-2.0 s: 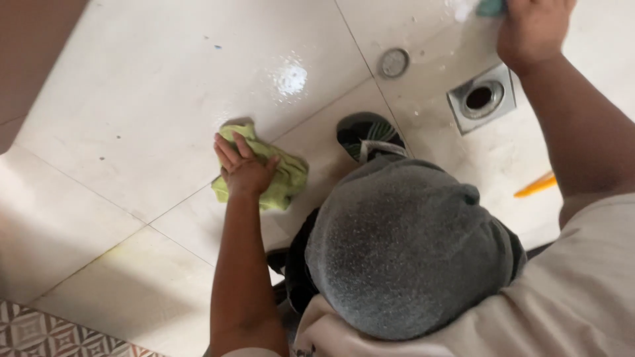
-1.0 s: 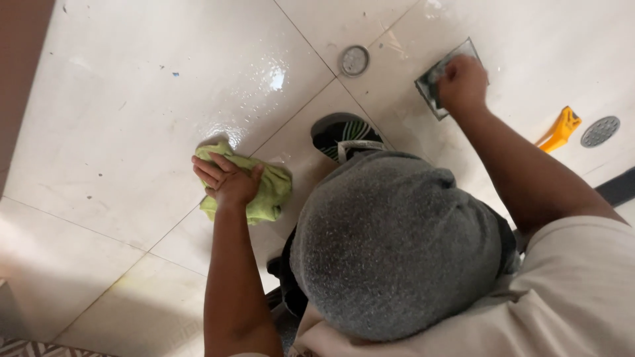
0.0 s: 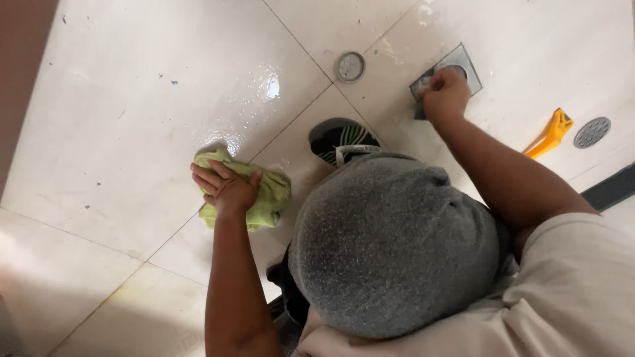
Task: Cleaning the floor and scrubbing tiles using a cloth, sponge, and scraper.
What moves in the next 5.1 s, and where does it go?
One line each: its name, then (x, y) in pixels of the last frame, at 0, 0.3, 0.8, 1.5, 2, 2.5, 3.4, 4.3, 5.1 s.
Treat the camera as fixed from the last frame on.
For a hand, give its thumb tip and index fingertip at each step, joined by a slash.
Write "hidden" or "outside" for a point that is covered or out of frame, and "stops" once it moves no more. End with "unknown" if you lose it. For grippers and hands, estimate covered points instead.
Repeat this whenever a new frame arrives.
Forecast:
teal scouring sponge: (421, 101) (417, 94) (451, 54) (427, 84) (432, 105) (432, 102) (441, 97) (438, 85) (429, 111)
right hand: (434, 85)/(438, 81) (432, 79)/(430, 81) (452, 58)/(451, 56) (439, 72)/(444, 75) (432, 92)/(440, 90) (437, 99)/(439, 98) (443, 102)/(445, 100) (450, 70)/(457, 73) (430, 122)/(434, 101)

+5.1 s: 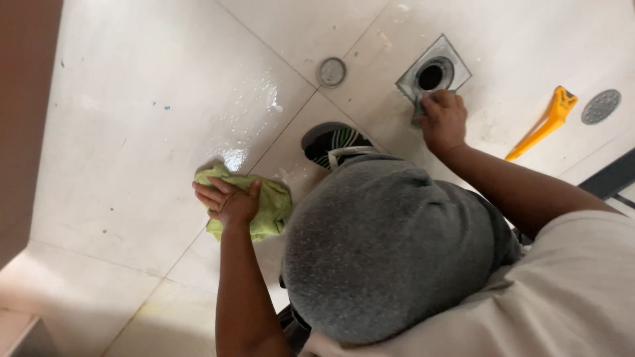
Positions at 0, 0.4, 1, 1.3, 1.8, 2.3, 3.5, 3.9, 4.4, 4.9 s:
teal scouring sponge: (420, 109) (409, 98) (411, 91) (410, 77) (407, 102) (405, 98) (412, 70) (399, 78) (470, 103) (447, 86)
right hand: (422, 120)/(422, 99) (415, 95)/(417, 90) (421, 83)/(422, 82) (423, 71)/(431, 69) (412, 80)/(424, 78) (406, 81)/(424, 78) (415, 69)/(423, 65) (414, 72)/(417, 69) (473, 84)/(487, 85) (457, 67)/(472, 72)

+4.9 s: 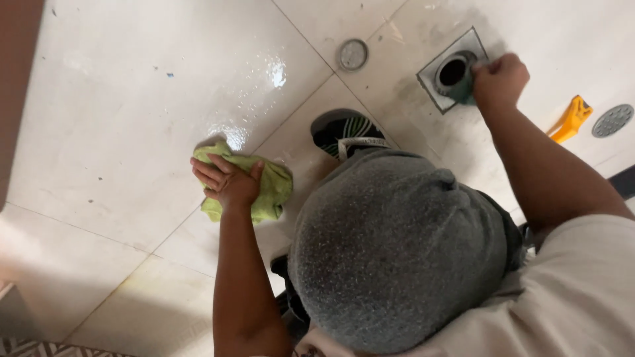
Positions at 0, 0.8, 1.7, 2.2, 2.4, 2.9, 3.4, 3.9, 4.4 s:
teal scouring sponge: (463, 87) (451, 77) (454, 119) (455, 141) (458, 136) stops
yellow scraper: (570, 121) (570, 121) (570, 121) (570, 121) (570, 121) outside outside outside hidden
right hand: (475, 69)/(490, 76) (466, 60)/(476, 61) (465, 83)/(464, 80) (457, 129)/(469, 122) (541, 128)/(577, 123) outside outside outside outside

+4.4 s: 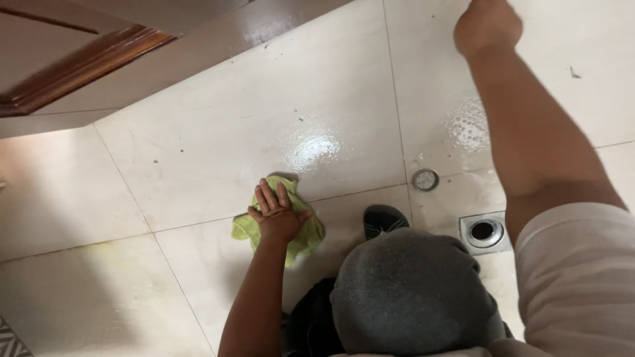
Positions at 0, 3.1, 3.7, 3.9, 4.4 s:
green cloth: (281, 221) (280, 222) (278, 219) (288, 204) outside
left hand: (310, 209)/(277, 180) (309, 214)/(275, 184) (286, 202)/(269, 183) (269, 173)/(267, 166) (450, 140)/(434, 123)

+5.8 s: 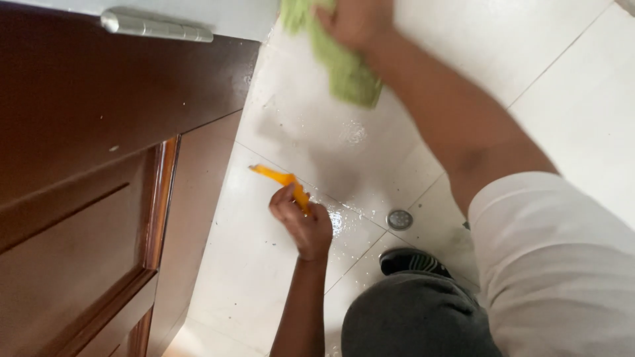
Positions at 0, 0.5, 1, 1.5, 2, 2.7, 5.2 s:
green cloth: (339, 55) (321, 202) (338, 215) (336, 204) (335, 203) (328, 199) (336, 198)
yellow scraper: (288, 181) (278, 227) (461, 89) (526, 20) (544, 29) hidden hidden
left hand: (309, 204)/(298, 182) (296, 233)/(263, 220) (365, 206)/(343, 174) (351, 223)/(310, 176) (351, 221)/(309, 175) (351, 219)/(310, 174) (355, 217)/(313, 170)
right hand: (307, 33)/(321, 4) (318, 207)/(299, 187) (444, 94)/(452, 83) outside/(527, 9) (557, 18)/(551, 23) outside/(622, 2) unknown

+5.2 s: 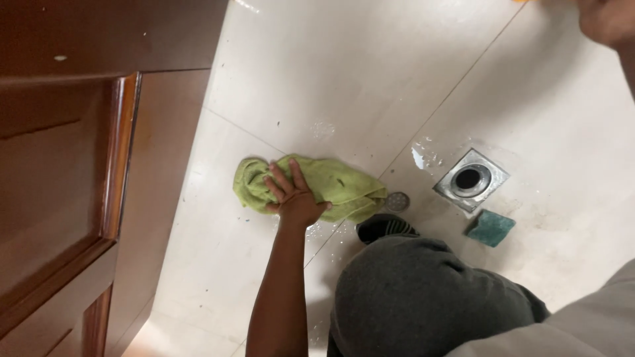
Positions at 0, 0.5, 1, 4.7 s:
yellow scraper: hidden hidden (422, 94) (379, 93)

